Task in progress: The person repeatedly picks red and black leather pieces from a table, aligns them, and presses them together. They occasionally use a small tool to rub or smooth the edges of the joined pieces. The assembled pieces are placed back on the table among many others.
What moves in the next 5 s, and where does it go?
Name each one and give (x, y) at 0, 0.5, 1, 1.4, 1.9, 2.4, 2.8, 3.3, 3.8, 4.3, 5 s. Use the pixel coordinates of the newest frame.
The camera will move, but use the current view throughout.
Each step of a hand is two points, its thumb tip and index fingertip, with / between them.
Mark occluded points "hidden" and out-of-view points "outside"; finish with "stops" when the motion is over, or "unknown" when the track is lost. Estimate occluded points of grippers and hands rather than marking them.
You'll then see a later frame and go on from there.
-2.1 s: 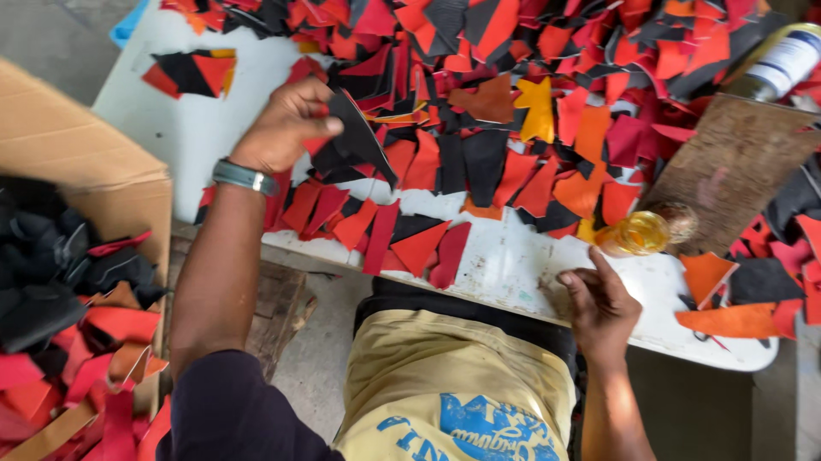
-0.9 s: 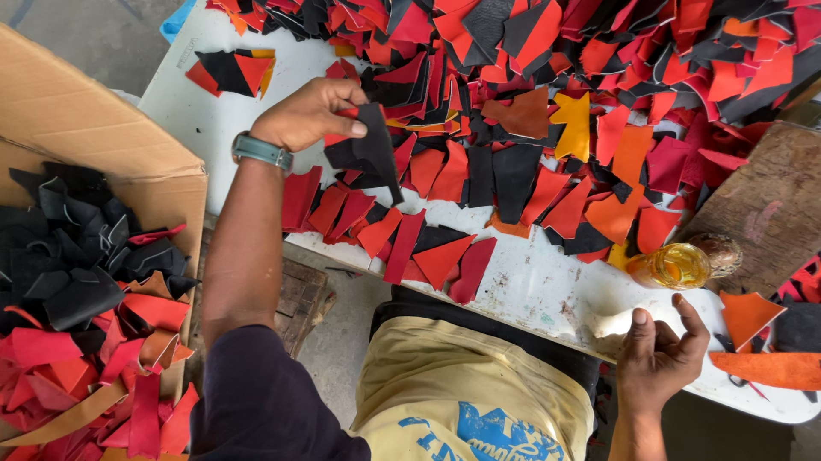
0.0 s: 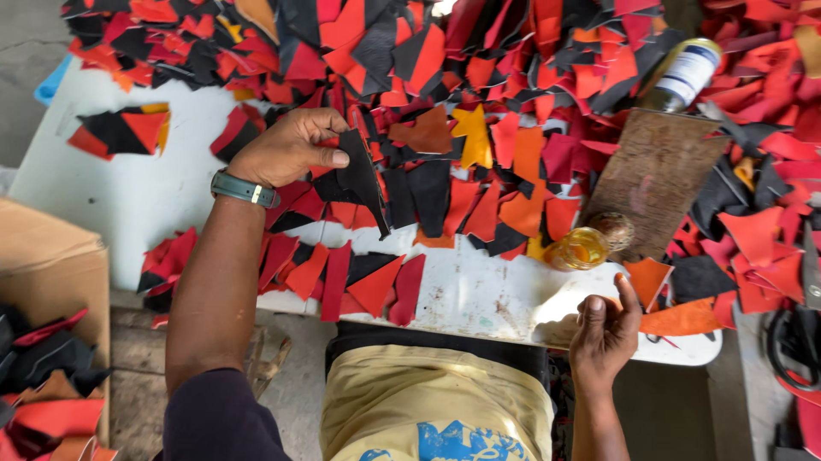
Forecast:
long pointed black leather piece: (361, 177) (396, 161) (275, 306) (407, 295) (421, 285) (417, 297) (411, 291) stops
black and crimson tapered leather piece: hidden hidden hidden hidden hidden hidden (270, 154) (270, 154) (275, 127) (428, 340) (504, 317)
left hand: (346, 163)/(349, 144) (385, 134)/(391, 119) (272, 285)/(280, 268) (400, 277)/(407, 259) (415, 267)/(423, 245) (414, 262)/(409, 233) (282, 195)/(276, 194) (331, 134)/(301, 115) (283, 126)/(281, 112) (417, 274)/(426, 253) (487, 293)/(476, 287)
right hand: (594, 299)/(618, 279) (584, 303)/(627, 283) (510, 310)/(541, 284) (495, 312)/(523, 281) (494, 314)/(521, 282) (502, 318)/(521, 288) (512, 305)/(524, 286) (496, 322)/(530, 279) (504, 323)/(531, 283) (474, 292)/(532, 232) (526, 288)/(577, 252)

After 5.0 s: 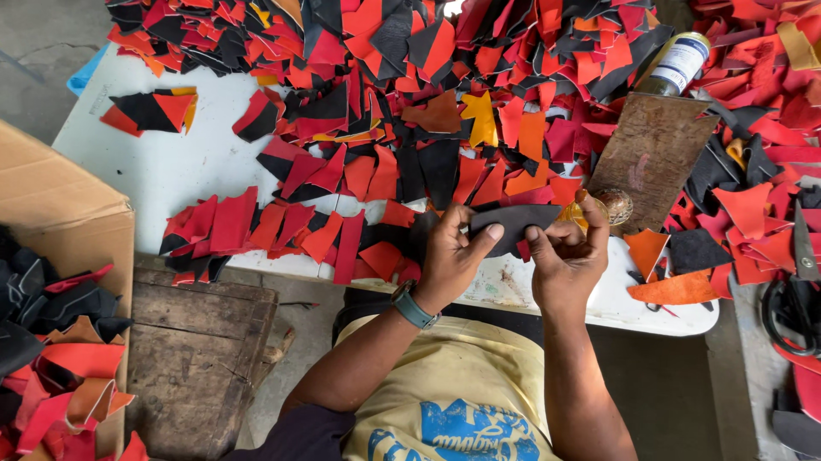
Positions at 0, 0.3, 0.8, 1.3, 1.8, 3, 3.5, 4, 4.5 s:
black and crimson tapered leather piece: (511, 224) (508, 229) (503, 235) (511, 251) (487, 255) (527, 280) stops
small round brown crusted pot: (612, 207) (612, 207) (612, 207) (612, 207) (612, 207) (645, 210) (492, 204) (475, 202) (486, 248)
left hand: (494, 230)/(483, 228) (496, 236)/(475, 239) (496, 235)/(472, 242) (495, 257)/(491, 249) (474, 264)/(472, 255) (545, 252)/(531, 203) (486, 191)/(492, 187) (471, 170)/(484, 180) (474, 216)/(499, 226)
right hand: (529, 231)/(577, 195) (529, 238)/(572, 203) (525, 240)/(572, 209) (528, 250)/(575, 200) (563, 266)/(581, 224) (649, 232)/(711, 184) (491, 223)/(513, 190) (470, 280)/(473, 254) (513, 263)/(497, 264)

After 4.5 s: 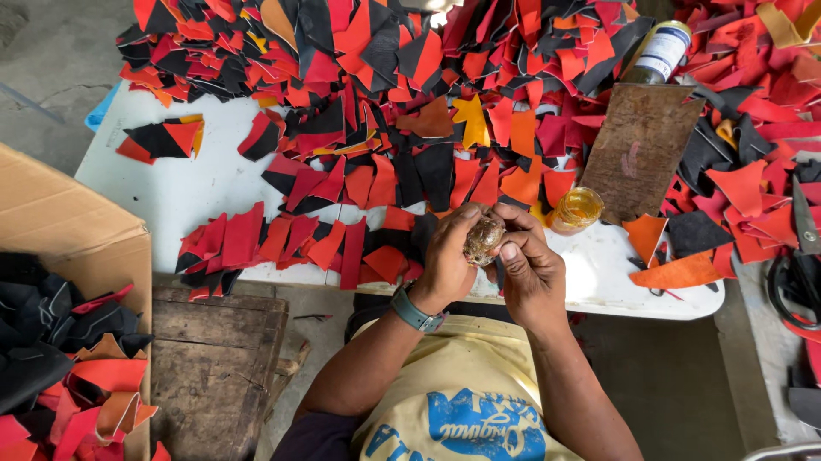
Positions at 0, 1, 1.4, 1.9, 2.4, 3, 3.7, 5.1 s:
small round brown crusted pot: (484, 239) (469, 191) (478, 222) (461, 199) (475, 210) (453, 204) (429, 175) (589, 238)
left hand: (469, 209)/(494, 216) (450, 167)/(477, 176) (462, 199)/(488, 203) (439, 184)/(465, 185) (454, 186)/(486, 190) (427, 184)/(455, 185) (419, 167)/(442, 164) (594, 206)/(601, 216)
right hand: (508, 249)/(493, 252) (484, 233)/(484, 203) (482, 233)/(492, 228) (462, 229)/(473, 198) (461, 240)/(473, 202) (454, 236)/(470, 197) (427, 287)/(438, 246) (606, 303)/(644, 276)

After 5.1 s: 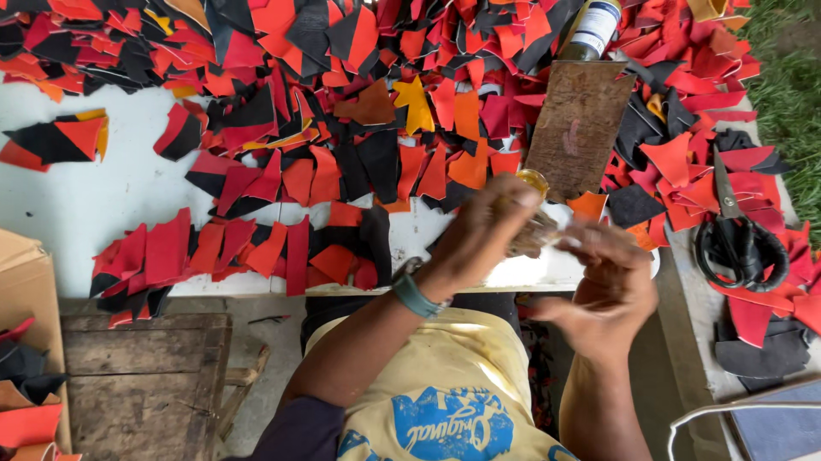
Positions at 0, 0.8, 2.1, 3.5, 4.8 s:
black and crimson tapered leather piece: hidden (478, 247) (440, 245) (458, 243) (442, 239)
small round brown crusted pot: (529, 230) (568, 175) hidden (567, 174) (567, 174)
left hand: (533, 196)/(541, 203) (470, 256)/(451, 227) (430, 259)/(424, 250) (437, 261)/(432, 262) (429, 250)/(418, 251)
right hand: (549, 293)/(583, 263) (570, 200)/(594, 135) (526, 233)/(521, 189) (485, 270)/(493, 218) (510, 266)/(513, 220)

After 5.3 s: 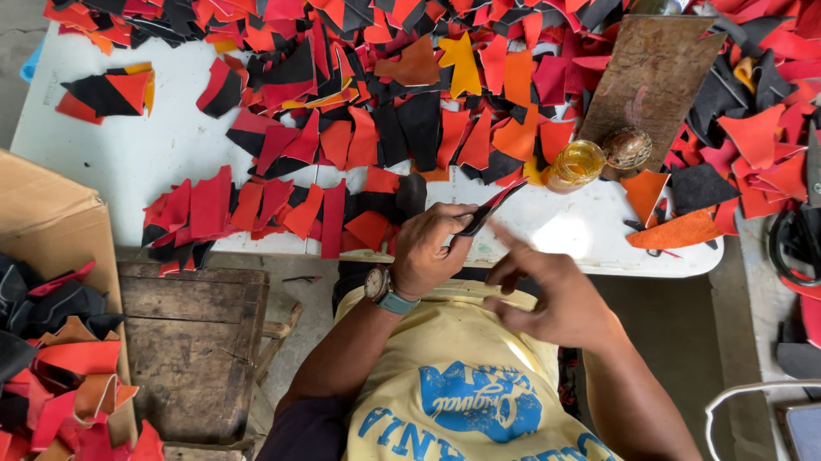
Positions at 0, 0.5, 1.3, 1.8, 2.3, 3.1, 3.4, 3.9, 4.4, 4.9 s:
black and crimson tapered leather piece: (485, 213) (480, 210) (485, 216) (496, 217) (492, 221) (489, 220) (487, 220) (489, 216) (488, 216) (410, 193)
left hand: (468, 227)/(459, 224) (463, 225)/(453, 226) (460, 234)/(451, 244) (459, 234)/(449, 244) (461, 233)/(453, 244) (464, 236)/(455, 248) (461, 236)/(448, 253) (454, 236)/(447, 245) (452, 234)/(442, 246) (412, 201)/(400, 193)
right hand: (494, 315)/(485, 235) (491, 282)/(490, 233) (519, 251)/(527, 190) (523, 248)/(538, 192) (531, 251)/(531, 195) (534, 251)/(533, 198) (561, 222)/(565, 181) (572, 190)/(584, 161) (544, 233)/(543, 178) (524, 274)/(526, 233)

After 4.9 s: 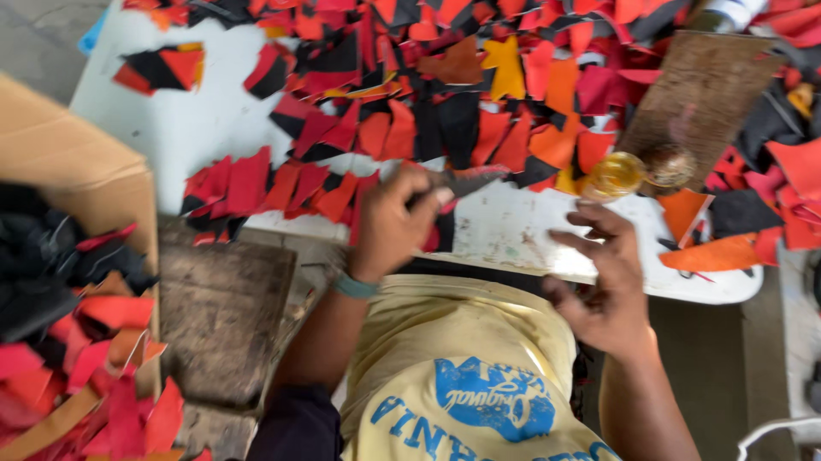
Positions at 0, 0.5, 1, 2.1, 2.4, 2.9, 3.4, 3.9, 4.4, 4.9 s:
black and crimson tapered leather piece: (459, 183) (378, 212) (395, 204) (390, 195) (390, 195) (390, 195) (390, 195) hidden hidden hidden
jagged red and black leather piece: hidden hidden hidden (347, 48) (319, 8) (475, 145) (477, 140) (481, 120) (496, 101) (501, 94)
left hand: (447, 196)/(436, 187) (393, 198)/(396, 185) (413, 192)/(412, 168) (353, 71)/(344, 53) (302, 38)/(296, 31) (442, 139)/(443, 131) (448, 133)/(448, 127) (451, 194)/(441, 158) (453, 149)/(450, 144) (450, 144)/(448, 138)
right hand: (551, 279)/(559, 238) (542, 246)/(552, 217) (533, 252)/(540, 223) (534, 244)/(540, 217) (534, 246)/(540, 218) (482, 191)/(546, 108) (486, 156)/(533, 84) (502, 108)/(532, 58) (521, 91)/(548, 49) (527, 83)/(556, 39)

